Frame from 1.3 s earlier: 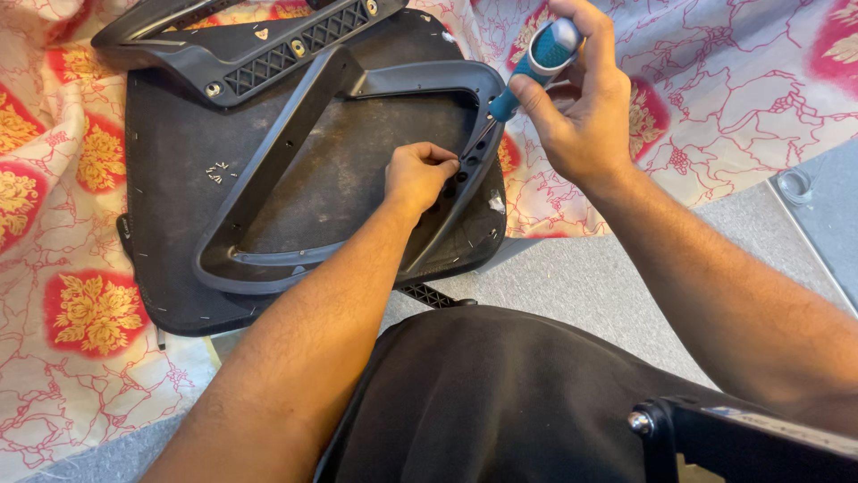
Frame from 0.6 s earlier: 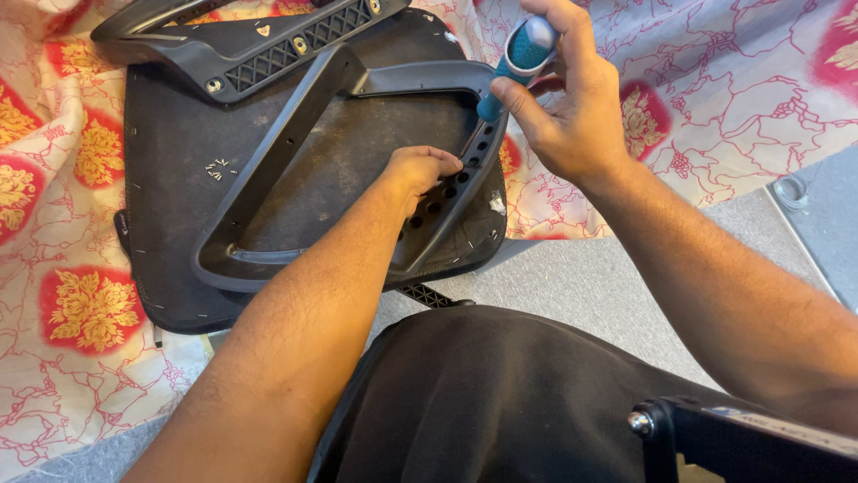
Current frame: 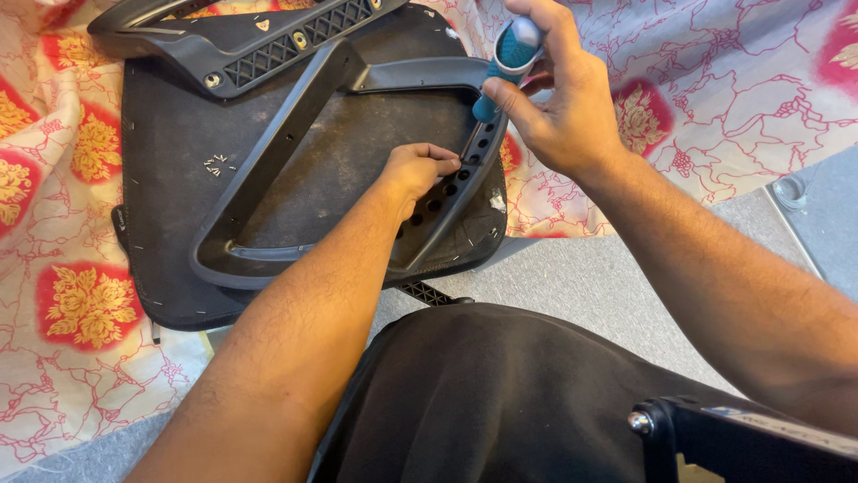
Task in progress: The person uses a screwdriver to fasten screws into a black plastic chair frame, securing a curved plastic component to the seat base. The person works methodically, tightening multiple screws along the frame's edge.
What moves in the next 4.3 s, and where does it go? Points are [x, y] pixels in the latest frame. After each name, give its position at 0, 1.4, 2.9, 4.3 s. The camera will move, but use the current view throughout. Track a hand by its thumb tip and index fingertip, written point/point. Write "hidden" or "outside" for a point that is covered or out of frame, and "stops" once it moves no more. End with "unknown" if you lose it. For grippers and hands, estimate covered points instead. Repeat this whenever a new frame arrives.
teal-handled screwdriver: [491, 99] [459, 101] [503, 87] [475, 194]
black plastic loop armrest frame: [276, 154] [277, 153] [259, 154] [292, 141]
left hand: [459, 164]/[459, 163] [454, 161]/[461, 162] [452, 161]/[449, 165] [400, 153]/[390, 137]
right hand: [495, 90]/[519, 17] [447, 122]/[425, 59] [513, 64]/[521, 20] [485, 212]/[486, 187]

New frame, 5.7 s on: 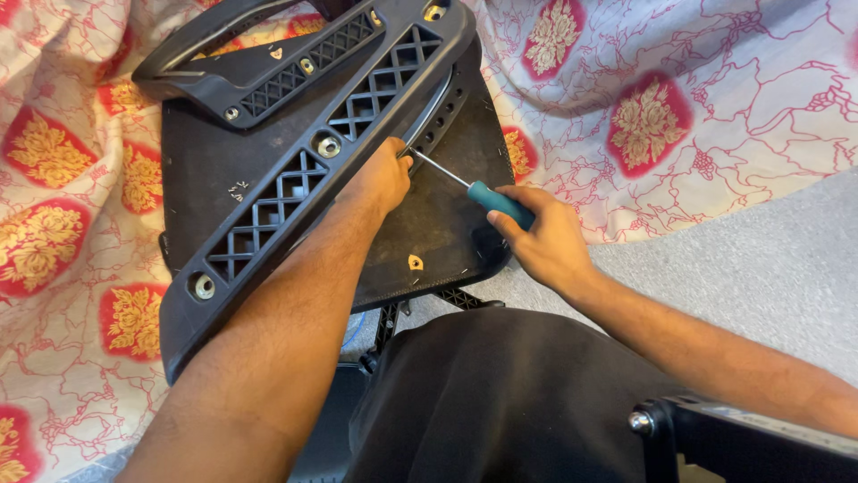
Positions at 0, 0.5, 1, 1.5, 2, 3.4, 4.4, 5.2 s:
teal-handled screwdriver: [480, 193] [476, 201] [472, 200] [469, 198] [464, 198] [467, 196] [465, 195] [455, 192]
black plastic loop armrest frame: [311, 166] [322, 175] [326, 176] [317, 167] [320, 166] [302, 159] [307, 161] [283, 148]
left hand: [408, 164]/[399, 150] [403, 166]/[398, 155] [401, 161]/[394, 154] [400, 164]/[391, 152] [397, 166]/[387, 151] [399, 162]/[391, 148] [396, 160]/[388, 136] [393, 156]/[391, 137]
right hand: [491, 217]/[491, 207] [489, 223]/[493, 213] [480, 229]/[483, 205] [483, 228]/[486, 207] [476, 231]/[483, 207] [472, 210]/[468, 190] [488, 189]/[469, 199] [476, 185]/[464, 198]

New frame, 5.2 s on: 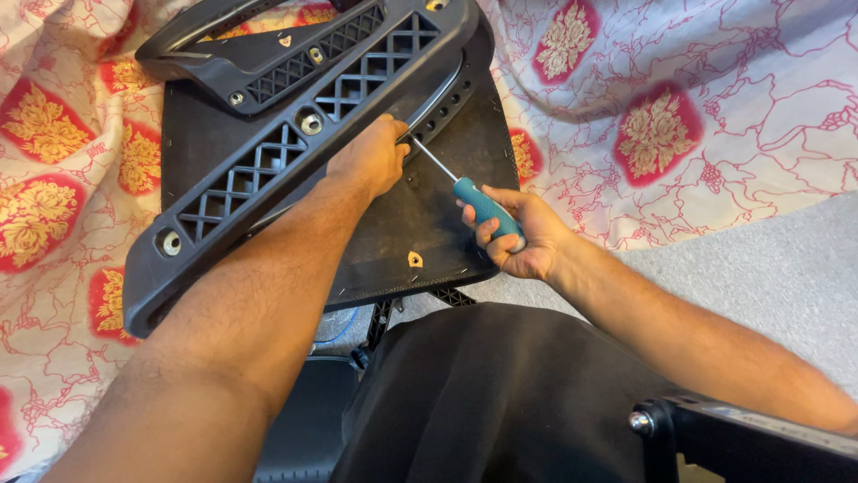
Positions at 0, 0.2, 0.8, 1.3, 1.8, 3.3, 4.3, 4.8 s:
teal-handled screwdriver: [466, 190] [469, 188] [467, 187] [564, 153] [518, 151] [517, 157] [533, 173] [494, 196]
black plastic loop armrest frame: [298, 137] [308, 142] [290, 126] [234, 121] [266, 220] [258, 224] [269, 226] [269, 226]
left hand: [406, 152]/[405, 132] [407, 152]/[403, 131] [403, 151]/[403, 130] [437, 198]/[434, 181] [460, 245]/[461, 248] [376, 150]/[375, 143] [246, 163]/[244, 160] [389, 158]/[395, 150]
right hand: [488, 184]/[475, 197] [483, 205]/[479, 190] [486, 188]/[474, 190] [555, 183]/[566, 150] [498, 176]/[518, 156] [498, 180]/[509, 165] [529, 197]/[533, 174] [519, 222]/[508, 193]

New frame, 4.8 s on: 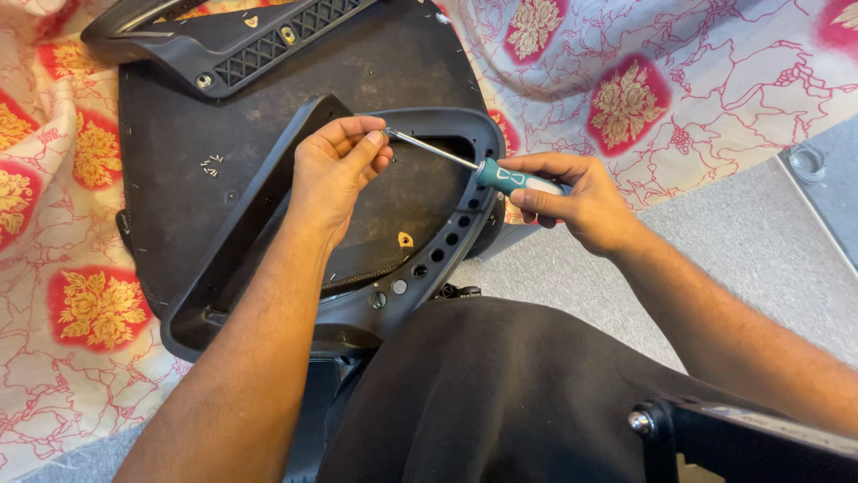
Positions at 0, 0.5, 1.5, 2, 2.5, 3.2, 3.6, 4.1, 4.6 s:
teal-handled screwdriver: [489, 173] [484, 177] [477, 179] [485, 190] [504, 195] [564, 183] [569, 172] [547, 181] [531, 180]
black plastic loop armrest frame: [255, 209] [255, 209] [255, 209] [255, 209] [255, 209] [269, 200] [239, 182] [161, 70] [210, 95]
small metal screw: [387, 130] [382, 137] [378, 141] [394, 141] [416, 138] [487, 113] [489, 100] [472, 118] [461, 122]
left hand: [379, 134]/[384, 125] [375, 136]/[385, 130] [371, 141]/[381, 138] [387, 140]/[397, 137] [416, 151]/[419, 126] [495, 140]/[499, 149] [496, 130]/[488, 138] [449, 124]/[428, 117] [458, 134]/[437, 125]
right hand: [516, 200]/[503, 169] [507, 203]/[495, 173] [497, 216]/[491, 172] [503, 215]/[494, 187] [524, 221]/[516, 194] [581, 210]/[573, 180] [587, 202]/[582, 170] [562, 210]/[559, 179] [538, 210]/[544, 179]

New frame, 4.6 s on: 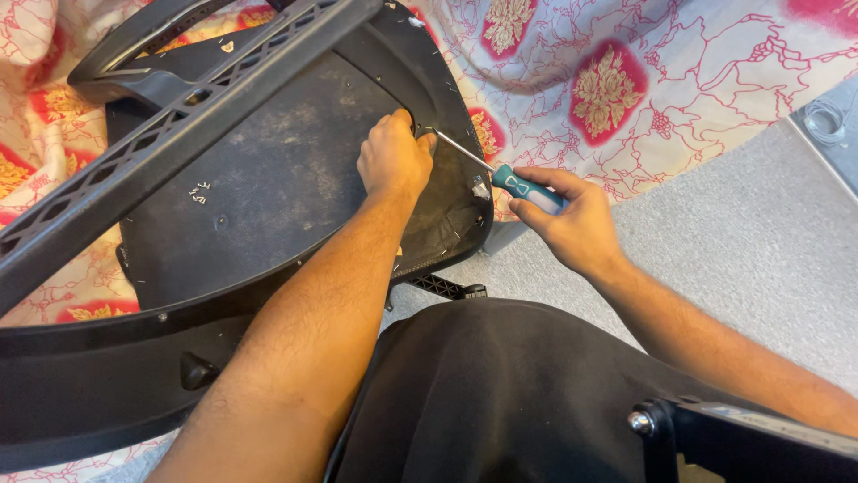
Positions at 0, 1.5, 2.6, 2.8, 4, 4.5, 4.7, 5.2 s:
black plastic loop armrest frame: [168, 131] [213, 159] [231, 164] [236, 167] [222, 163] stops
right hand: [514, 206]/[518, 174] [501, 207]/[503, 181] stops

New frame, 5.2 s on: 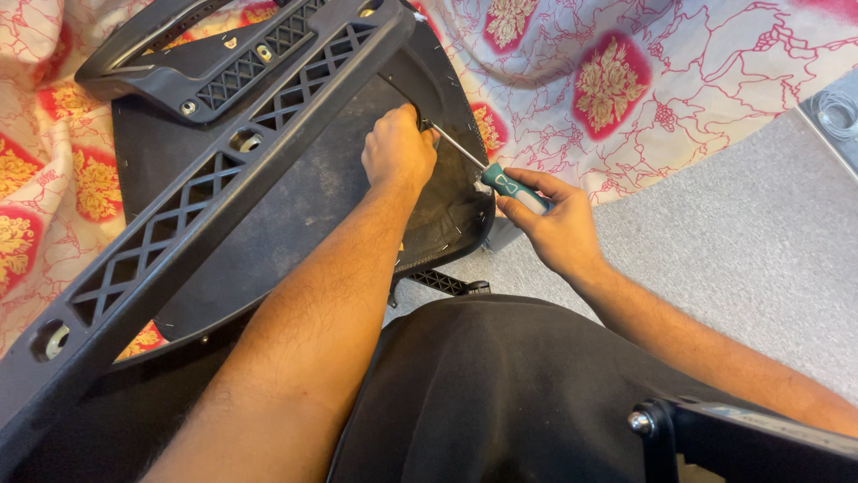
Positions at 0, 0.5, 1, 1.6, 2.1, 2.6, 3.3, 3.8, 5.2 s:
teal-handled screwdriver: [493, 176] [492, 176] [500, 172] [503, 168] [513, 150] [514, 159] [517, 151] [515, 152] [511, 154]
black plastic loop armrest frame: [224, 164] [225, 169] [282, 198] [285, 199] [283, 195] [291, 183] [282, 182] [275, 183] [278, 174]
left hand: [434, 133]/[417, 130] [433, 133]/[415, 132] [436, 125]/[419, 112] [436, 127]/[419, 107] [438, 126]/[420, 103] [440, 133]/[425, 106] [439, 133]/[420, 112] [436, 135]/[426, 113] [438, 134]/[421, 125]
right hand: [501, 201]/[504, 175] [499, 201]/[501, 174] [508, 196]/[509, 168] [514, 195]/[514, 169] [529, 174]/[525, 143] [534, 167]/[528, 160] [534, 177]/[551, 148] [546, 188]/[550, 153] [537, 187]/[545, 155]

